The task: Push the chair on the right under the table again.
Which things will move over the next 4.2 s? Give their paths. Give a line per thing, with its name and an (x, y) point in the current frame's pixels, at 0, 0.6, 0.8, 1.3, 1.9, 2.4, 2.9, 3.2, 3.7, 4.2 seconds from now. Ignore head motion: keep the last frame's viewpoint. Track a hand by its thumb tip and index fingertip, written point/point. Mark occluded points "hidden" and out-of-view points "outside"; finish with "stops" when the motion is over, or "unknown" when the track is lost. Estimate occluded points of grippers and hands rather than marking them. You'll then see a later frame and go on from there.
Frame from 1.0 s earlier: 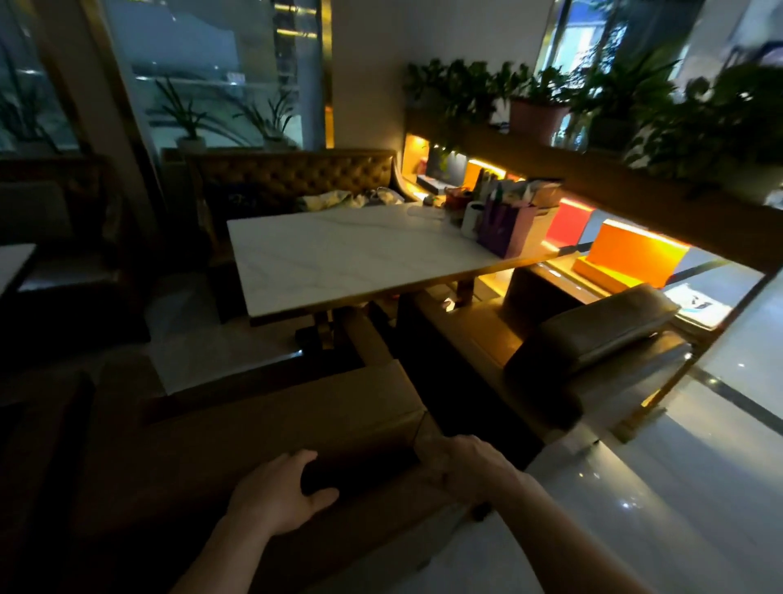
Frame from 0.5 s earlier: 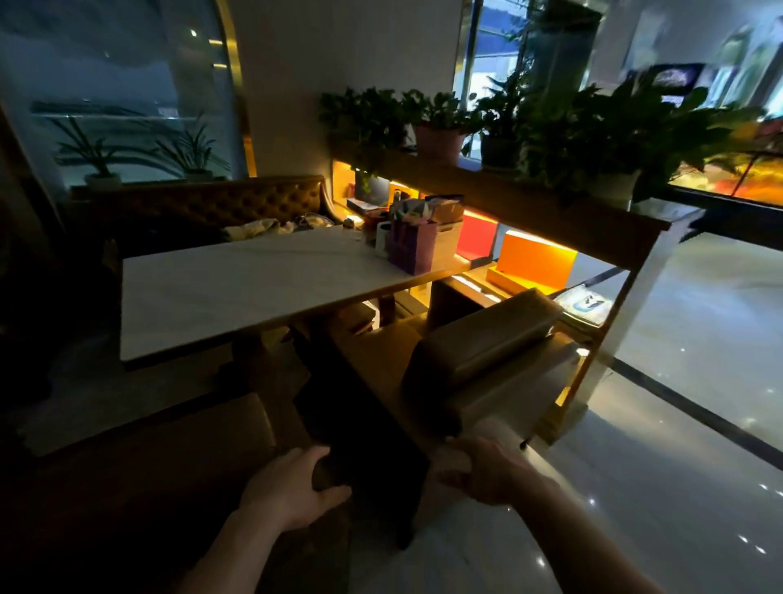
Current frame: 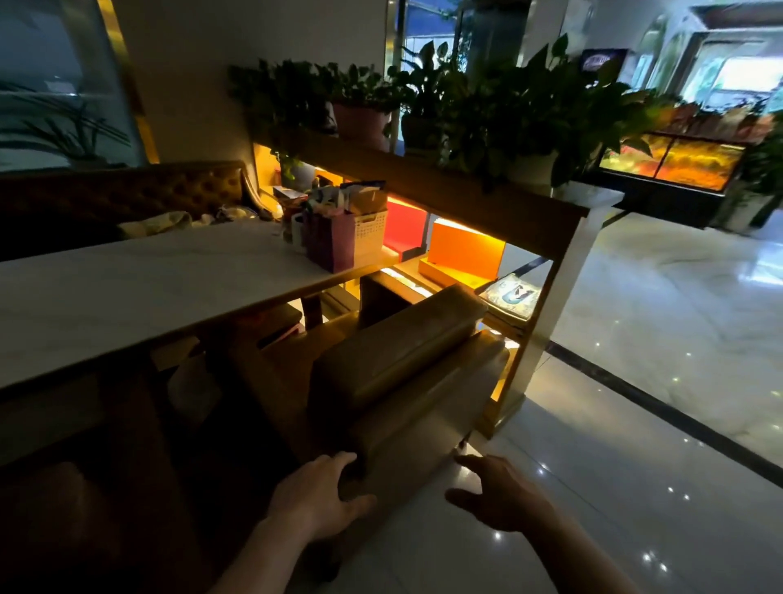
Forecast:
brown leather armchair: (385, 374) (385, 374) (385, 374) (392, 365) (398, 357) (416, 383) (416, 404) (390, 387) (364, 368) (369, 377)
left hand: (379, 493)/(358, 448) (443, 389)/(420, 371) (442, 387)/(417, 374) (432, 393)/(399, 382) (430, 401)/(395, 394) (457, 441)/(418, 440) (453, 469)/(414, 454) (418, 450)/(382, 436) (382, 427)/(348, 415) (385, 437)/(349, 425)
right hand: (446, 492)/(454, 453) (487, 392)/(489, 378) (477, 376)/(477, 364) (464, 373)/(453, 340) (463, 372)/(453, 353) (487, 415)/(475, 390) (489, 444)/(477, 415) (459, 423)/(450, 396) (426, 398)/(417, 372) (432, 413)/(425, 387)

